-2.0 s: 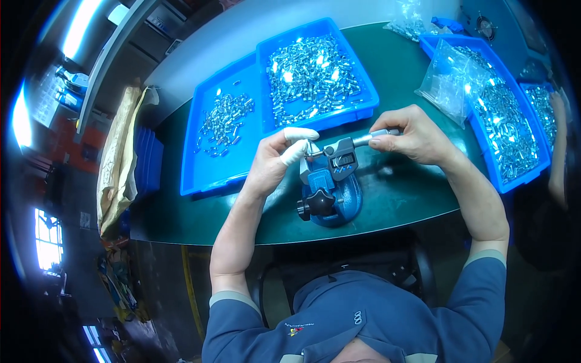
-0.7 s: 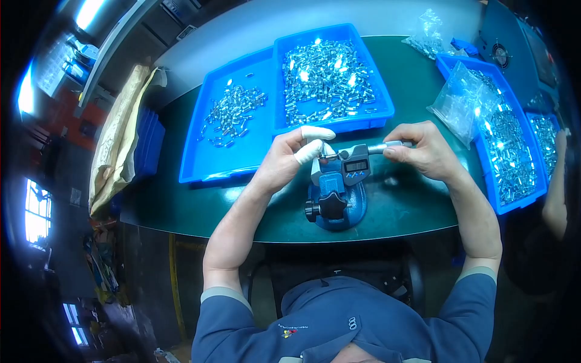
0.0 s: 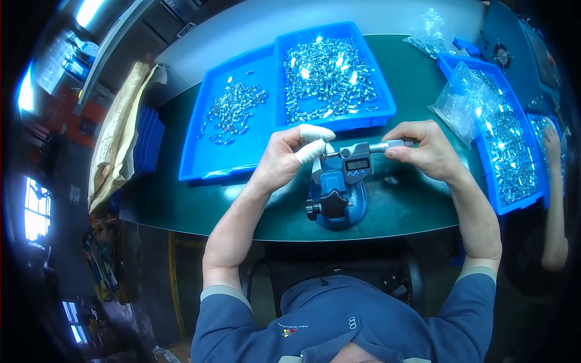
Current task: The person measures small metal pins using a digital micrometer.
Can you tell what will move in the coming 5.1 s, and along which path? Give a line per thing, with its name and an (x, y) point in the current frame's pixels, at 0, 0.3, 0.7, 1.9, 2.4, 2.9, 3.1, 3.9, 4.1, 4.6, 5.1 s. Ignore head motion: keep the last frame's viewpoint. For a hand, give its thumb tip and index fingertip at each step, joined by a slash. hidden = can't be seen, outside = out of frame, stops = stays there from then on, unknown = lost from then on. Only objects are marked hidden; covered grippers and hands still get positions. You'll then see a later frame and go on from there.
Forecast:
small metal pin: (325, 149) (325, 148) (324, 147) (329, 148) (326, 146) (280, 105) hidden hidden hidden hidden hidden
left hand: (323, 145)/(331, 135) (323, 144)/(331, 136) (321, 138)/(331, 133) (326, 142)/(333, 138) (323, 142)/(328, 138) (274, 101)/(273, 92) (259, 85)/(252, 71) (317, 141)/(321, 124) (318, 149)/(322, 135) (319, 150)/(322, 137) (316, 144)/(324, 135)

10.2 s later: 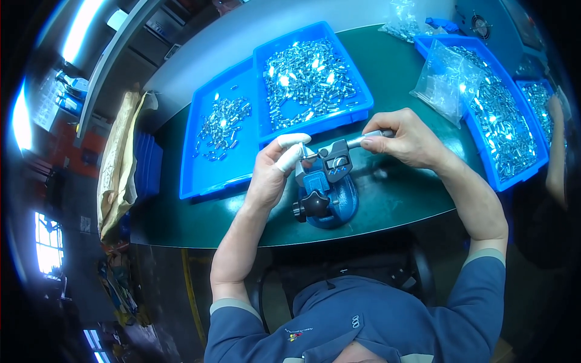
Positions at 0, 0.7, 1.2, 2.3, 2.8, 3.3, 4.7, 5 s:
left hand: (298, 145)/(305, 138) (304, 147)/(309, 138) (245, 118)/(243, 106) (300, 150)/(301, 136) (302, 153)/(302, 139) (301, 155)/(301, 140) (293, 145)/(303, 139) (301, 150)/(307, 141)

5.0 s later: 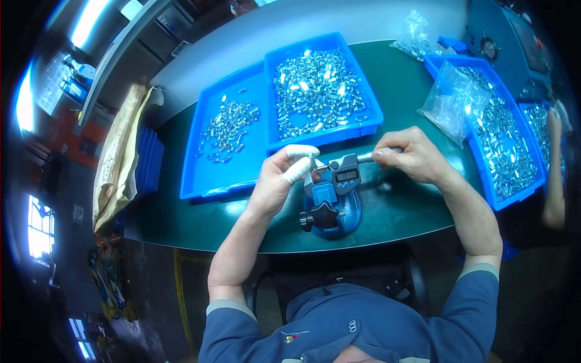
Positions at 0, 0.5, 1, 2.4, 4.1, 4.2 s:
left hand: (309, 160)/(314, 152) (305, 153)/(309, 145) (302, 106)/(305, 92) (306, 172)/(305, 163) (313, 171)/(320, 154) (313, 171)/(320, 154)
right hand: (376, 155)/(378, 160) (374, 158)/(375, 154) (373, 161)/(374, 152) (372, 169)/(370, 158) (379, 167)/(378, 158) (379, 167)/(377, 157)

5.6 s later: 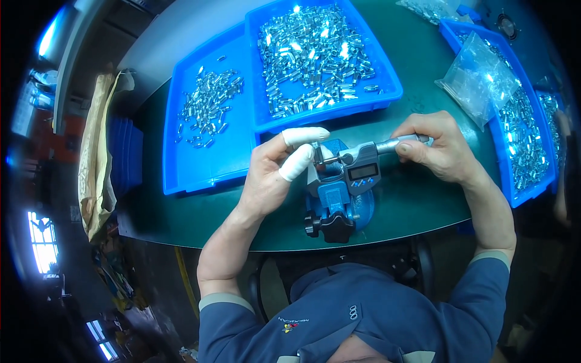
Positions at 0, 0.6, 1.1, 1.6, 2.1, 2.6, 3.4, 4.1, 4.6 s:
small metal pin: (318, 153) (310, 155) (311, 152) (311, 152) (309, 152) (304, 151) (312, 151) (320, 151) (321, 150)
silver micrometer thimble: (407, 142) (400, 144) (401, 141) (399, 140) (399, 140) (392, 137) (392, 140) (409, 141) (410, 140)
left hand: (312, 150)/(322, 132) (311, 153)/(313, 139) (312, 149)/(315, 135) (312, 149)/(316, 134) (312, 155)/(314, 136) (306, 152)/(305, 134) (305, 148)/(310, 132) (314, 138)/(331, 134) (311, 135)/(329, 134)
right hand: (399, 149)/(398, 145) (393, 154)/(394, 146) (392, 148)/(391, 144) (392, 149)/(392, 145) (393, 149)/(389, 145) (388, 143)/(385, 143) (389, 148)/(386, 147) (402, 144)/(403, 146) (403, 144)/(403, 146)

